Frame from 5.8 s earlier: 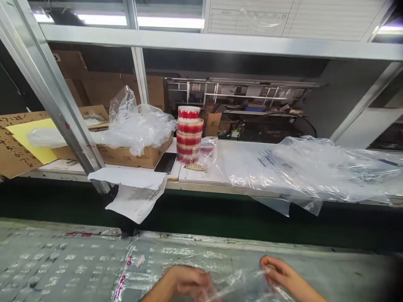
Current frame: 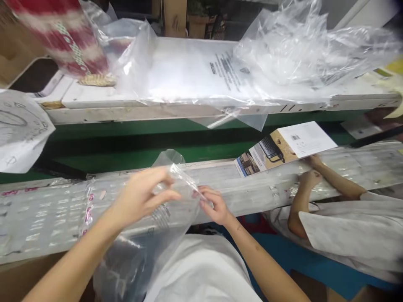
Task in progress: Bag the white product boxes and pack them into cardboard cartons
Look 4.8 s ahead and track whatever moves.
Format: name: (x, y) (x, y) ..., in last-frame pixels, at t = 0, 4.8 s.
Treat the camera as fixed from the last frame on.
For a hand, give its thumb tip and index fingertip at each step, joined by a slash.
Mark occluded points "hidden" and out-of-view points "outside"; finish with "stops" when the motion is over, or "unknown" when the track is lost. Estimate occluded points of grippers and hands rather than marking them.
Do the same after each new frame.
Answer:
clear plastic bag: (148, 235) (225, 196)
white Thunder Trail Pro product box: (285, 148) (244, 199)
left hand: (179, 192)/(173, 191) (177, 181)/(168, 180)
right hand: (202, 200)/(199, 205) (244, 161)/(234, 160)

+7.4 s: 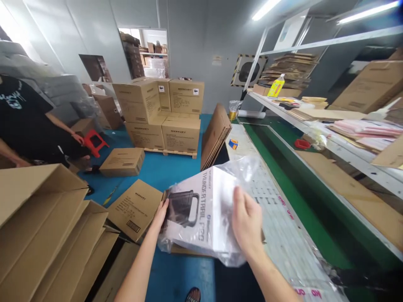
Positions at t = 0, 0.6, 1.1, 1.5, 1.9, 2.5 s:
clear plastic bag: (207, 211) (192, 197) (178, 195) (174, 201) (176, 198) (176, 207)
white Thunder Trail Pro product box: (201, 210) (191, 198) (179, 197) (176, 200) (178, 197) (178, 205)
right hand: (240, 189)/(244, 212) (206, 182)/(205, 190) (167, 210)/(163, 204) (188, 203)/(182, 197) (188, 221)/(191, 227) (193, 217)/(196, 226)

